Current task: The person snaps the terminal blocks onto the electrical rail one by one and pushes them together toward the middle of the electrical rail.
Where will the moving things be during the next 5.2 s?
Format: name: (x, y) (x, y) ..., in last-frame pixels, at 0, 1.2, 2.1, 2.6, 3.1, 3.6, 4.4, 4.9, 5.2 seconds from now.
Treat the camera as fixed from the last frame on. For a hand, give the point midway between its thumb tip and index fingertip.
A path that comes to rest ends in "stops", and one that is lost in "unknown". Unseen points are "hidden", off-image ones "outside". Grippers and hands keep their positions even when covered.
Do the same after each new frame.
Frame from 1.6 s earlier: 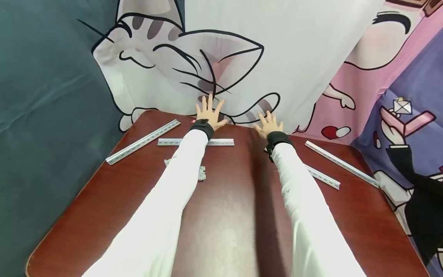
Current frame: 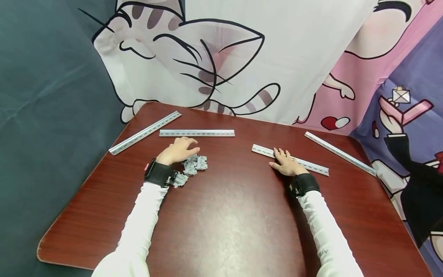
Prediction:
slotted metal DIN rail: (290, 160) (268, 164) (257, 163) stops
gray terminal block: (202, 163) (204, 165) (208, 163) (226, 159) (231, 156) (229, 156) (221, 157) stops
left hand: (193, 146) (198, 163) (201, 163) (219, 161) (220, 157) (215, 161) (213, 159) (213, 159) (207, 159)
right hand: (267, 156) (245, 161) (234, 163) (226, 157) (228, 157) (225, 156) (218, 155) stops

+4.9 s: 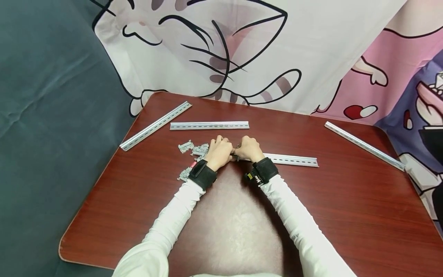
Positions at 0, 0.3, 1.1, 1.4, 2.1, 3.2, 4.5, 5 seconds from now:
gray terminal block: hidden hidden (224, 151) (236, 148) (245, 155) stops
gray terminal block: hidden hidden hidden hidden hidden hidden (218, 158) (233, 148)
left hand: (226, 155) (221, 155) (219, 152) (232, 148) (225, 159) (228, 165) (214, 161) (229, 150)
right hand: (232, 150) (232, 153) (236, 149) (234, 148) (243, 155) (238, 154) (243, 148) (232, 149)

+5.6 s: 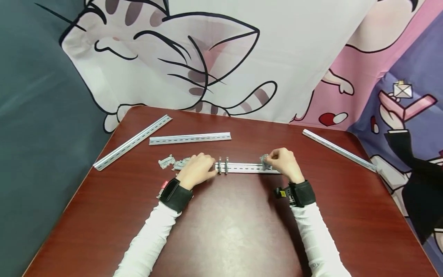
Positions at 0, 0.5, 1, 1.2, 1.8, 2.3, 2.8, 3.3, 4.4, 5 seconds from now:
gray terminal block: (265, 162) (281, 168) (279, 167) (279, 167) (279, 167) (272, 166) (268, 167) stops
left hand: (209, 171) (211, 178) stops
right hand: (262, 161) (277, 166) (276, 166) (276, 165) (275, 169) (268, 169) (263, 169) (261, 169) (224, 168) (223, 169)

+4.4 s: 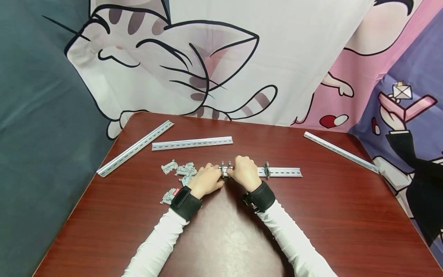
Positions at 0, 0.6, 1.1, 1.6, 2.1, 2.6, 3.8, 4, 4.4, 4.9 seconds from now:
gray terminal block: (230, 168) (230, 167) (234, 168) (239, 168) (246, 169) (251, 168) (261, 168) stops
right hand: (226, 171) (225, 172) (229, 173) (236, 172) (242, 171) (248, 171) (258, 171) (259, 170) (260, 169) (229, 167)

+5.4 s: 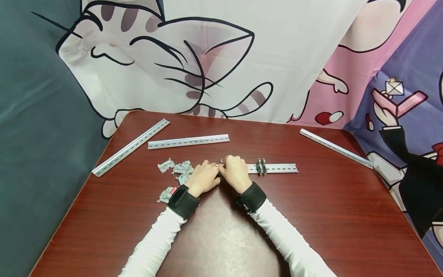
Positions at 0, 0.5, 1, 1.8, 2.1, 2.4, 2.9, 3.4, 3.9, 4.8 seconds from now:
gray terminal block: (221, 165) (221, 165) (222, 165) (235, 165) (239, 166) (242, 165) (245, 165) (247, 166) (249, 166) (253, 166)
right hand: (218, 168) (215, 171) (215, 172) (230, 170) (234, 170) (236, 170) (241, 169) (243, 169) (246, 168) (250, 168)

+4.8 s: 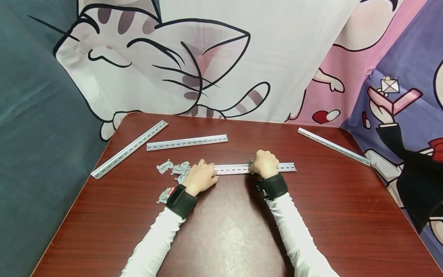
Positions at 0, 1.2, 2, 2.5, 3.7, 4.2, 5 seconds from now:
slotted metal DIN rail: (255, 168) (255, 168) (254, 168) (254, 168) (265, 155) (268, 152) (268, 144)
gray terminal block: (251, 165) (255, 167) (256, 166) (256, 166) (267, 154) (270, 150) (269, 144)
gray terminal block: (259, 166) (259, 166) (259, 167) (259, 166) (270, 154) (273, 151) (272, 144)
gray terminal block: (263, 166) (263, 166) (262, 168) (262, 167) (272, 155) (275, 152) (275, 145)
left hand: (209, 180) (210, 180) (187, 156) (181, 156) (179, 160) (179, 161) unknown
right hand: (249, 168) (255, 159) (254, 163) (253, 163) (265, 151) (269, 146) (268, 139)

